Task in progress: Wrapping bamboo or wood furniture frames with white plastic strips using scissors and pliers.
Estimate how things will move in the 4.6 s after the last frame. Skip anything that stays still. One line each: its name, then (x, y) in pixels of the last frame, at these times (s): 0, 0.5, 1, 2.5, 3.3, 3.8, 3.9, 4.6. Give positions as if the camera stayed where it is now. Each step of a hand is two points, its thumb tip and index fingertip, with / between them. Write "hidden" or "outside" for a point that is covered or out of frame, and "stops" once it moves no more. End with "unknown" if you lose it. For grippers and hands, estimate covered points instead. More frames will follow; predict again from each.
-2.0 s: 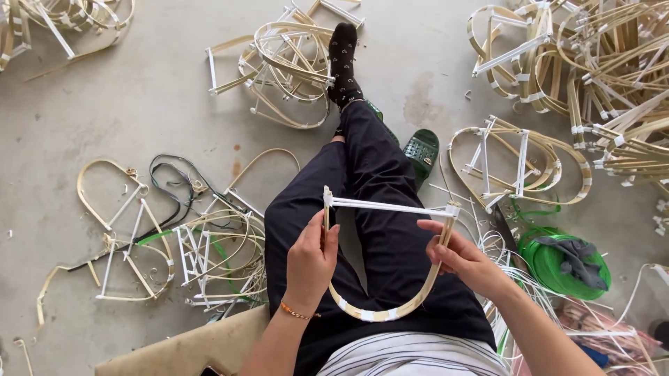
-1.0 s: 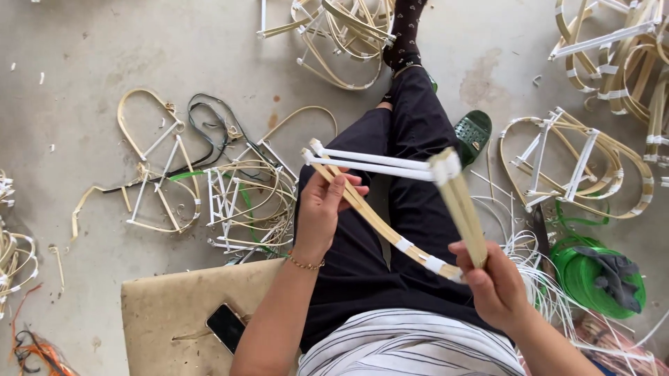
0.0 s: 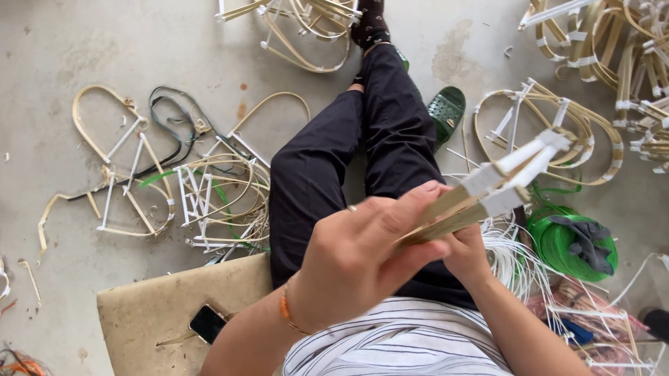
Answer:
U-shaped bamboo frame with white crossbar: (491, 190) (438, 246) (382, 188) (393, 181) (362, 160) (392, 182) (396, 185) (376, 174)
dark gray cloth glove: (587, 242) (587, 242) (458, 216) (413, 219) (410, 192) (445, 134) (439, 134) (515, 232)
left hand: (435, 249)/(424, 184) (383, 253)/(393, 252) (372, 231)/(380, 220) (370, 239)/(380, 225) (360, 228)/(366, 214) (374, 241)/(385, 220) (373, 243)/(384, 220) (374, 231)/(384, 216)
right hand: (441, 215)/(437, 190) (461, 214)/(468, 192) (466, 212)/(461, 204) (379, 186)/(400, 168) (408, 185)/(404, 170) (413, 120)/(448, 103) (414, 122)/(451, 105) (498, 211)/(504, 208)

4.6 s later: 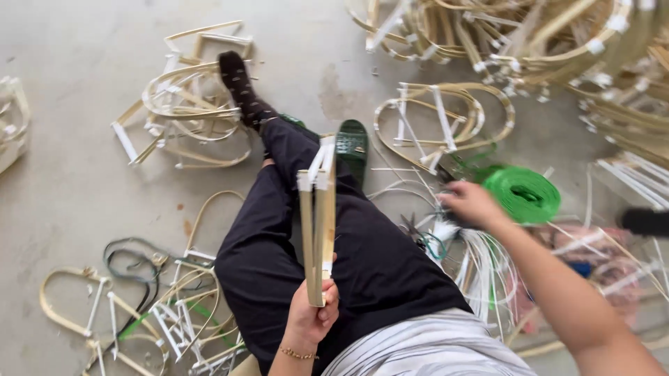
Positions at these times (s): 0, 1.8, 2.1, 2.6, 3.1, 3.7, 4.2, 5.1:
U-shaped bamboo frame with white crossbar: (319, 219) (348, 191) (366, 154) (187, 119) (183, 108) stops
U-shaped bamboo frame with white crossbar: (188, 324) (188, 324) (188, 324) (188, 324) (188, 324) (188, 324) (188, 324) (207, 311)
thin U-shaped bamboo frame: hidden hidden hidden hidden hidden hidden (207, 306) (229, 300)
dark gray cloth glove: (460, 212) hidden hidden (478, 229) stops
left hand: (329, 278)/(335, 257) (234, 225)/(260, 215) (268, 253)/(272, 239) (167, 185)/(171, 181) (255, 260)/(227, 251) (255, 298)/(258, 291) (245, 292)/(227, 293) (274, 307)/(276, 304)

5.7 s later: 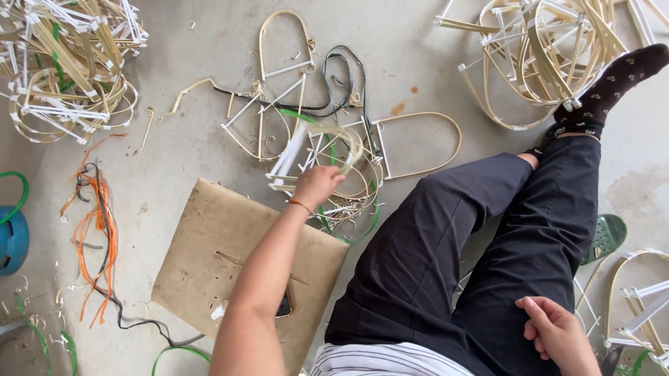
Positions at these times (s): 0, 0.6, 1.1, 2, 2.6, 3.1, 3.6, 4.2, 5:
U-shaped bamboo frame with white crossbar: (319, 151) (507, 164) outside outside outside outside outside (492, 293) (552, 346)
thin U-shaped bamboo frame: (322, 155) (458, 109) (387, 127) (353, 189) stops
dark gray cloth glove: (612, 362) (612, 362) (612, 362) (612, 362) (612, 362) (612, 362) (612, 362) (612, 362) (521, 362)
left hand: (345, 177)/(339, 180) (481, 186)/(493, 178) (393, 159)/(396, 149) (489, 275)/(518, 255) (486, 321)/(506, 292) (458, 272)/(473, 282) (456, 275)/(471, 288) (451, 295)/(452, 307) (487, 327)/(483, 340)
right hand: (528, 301)/(517, 305) (513, 284)/(528, 255) outside/(658, 368) (582, 354)/(579, 331) (580, 358)/(575, 330) outside outside/(647, 373) outside (521, 313)/(514, 315)

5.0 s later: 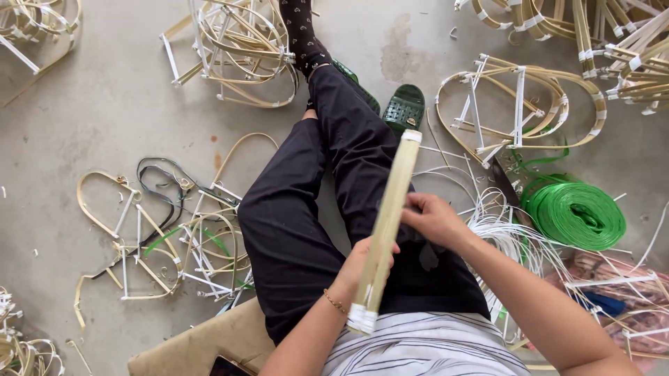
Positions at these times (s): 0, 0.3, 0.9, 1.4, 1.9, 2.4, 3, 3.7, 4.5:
U-shaped bamboo frame with white crossbar: (385, 230) (374, 229) (360, 243) (371, 247) (345, 220) (356, 220) (341, 188) (420, 184) (391, 191)
dark gray cloth glove: (420, 242) (410, 245) (411, 223) (397, 223) (385, 220) (400, 175) (408, 231) (404, 208) (453, 206)
left hand: (386, 241)/(394, 252) (383, 240)/(391, 250) (370, 239)/(380, 240) (372, 240)/(375, 246) (369, 241)/(374, 239) (374, 249)/(379, 252) (299, 212)/(301, 206) (363, 240)/(377, 225) (360, 252)/(373, 241)
right hand: (398, 206)/(402, 210) (390, 217)/(397, 219) (408, 209)/(405, 203) (378, 205)/(381, 205) (375, 193)/(385, 181) (379, 157)/(384, 144) (404, 179)/(387, 195) (397, 194)/(394, 194) (429, 181)/(429, 167)

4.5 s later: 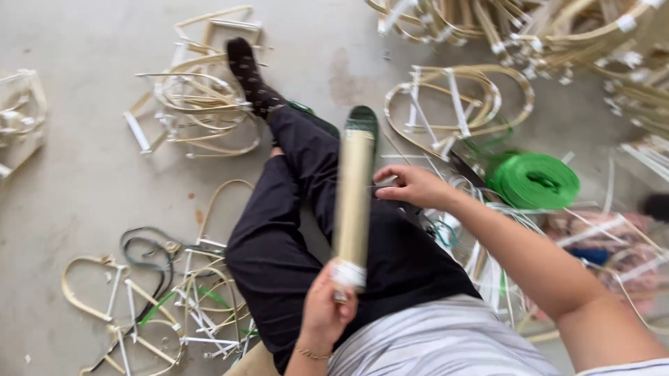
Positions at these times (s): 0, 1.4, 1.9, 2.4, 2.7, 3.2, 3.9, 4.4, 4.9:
U-shaped bamboo frame with white crossbar: (353, 209) (312, 214) stops
dark gray cloth glove: (410, 209) (559, 172) stops
white plastic strip: hidden (412, 192) (334, 204) (275, 165) (273, 172) (249, 194) (244, 200) (254, 191) (285, 237)
teal-handled scissors: (439, 228) (439, 228) (439, 228) (431, 215) (441, 195) (399, 240) (389, 239) (417, 227) (447, 215)
left hand: (336, 273)/(346, 259) (406, 194)/(405, 172) (150, 226)/(153, 219) (339, 220)/(344, 215) (335, 216)/(341, 214) (318, 223)/(320, 219) (322, 222)/(324, 219) (354, 241)/(360, 240) (133, 302)/(149, 297)
right hand: (384, 191)/(382, 179) (419, 202)/(412, 193) (437, 183)/(441, 180) (430, 218)/(435, 216) (445, 205)/(443, 184) (391, 264)/(384, 225) (380, 260)/(372, 225) (437, 209)/(426, 186) (438, 184)/(432, 179)

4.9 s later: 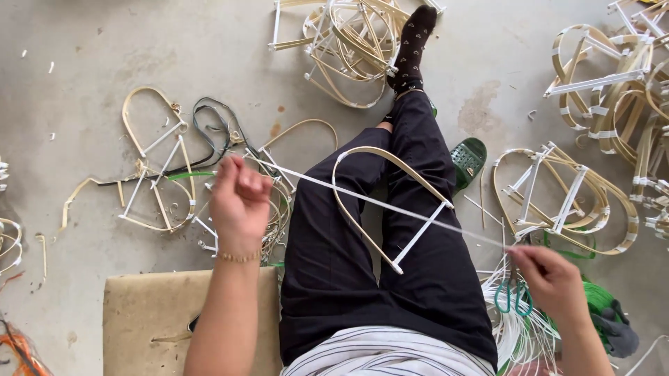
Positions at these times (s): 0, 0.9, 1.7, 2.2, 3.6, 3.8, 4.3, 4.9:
U-shaped bamboo frame with white crossbar: (390, 204) (403, 236) (406, 266) (429, 282) (400, 267) (407, 274) (409, 278) (409, 269)
white plastic strip: (371, 201) (593, 314) (471, 343) (437, 194) (431, 311) (439, 249) (451, 201) (407, 322)
left hand: (226, 158)/(241, 164) (389, 204)/(393, 183) (397, 277)/(403, 252) (399, 286)/(406, 270) (388, 266)/(389, 260) (390, 282)/(389, 269) (381, 290)/(389, 268) (385, 277)/(386, 264)
right hand: (520, 255)/(516, 247) (600, 313)/(602, 303) (405, 280)/(408, 282) (401, 239)/(408, 247) (401, 291)/(408, 285) (394, 239)/(401, 251) (430, 193)/(433, 206) (390, 309)/(395, 297)

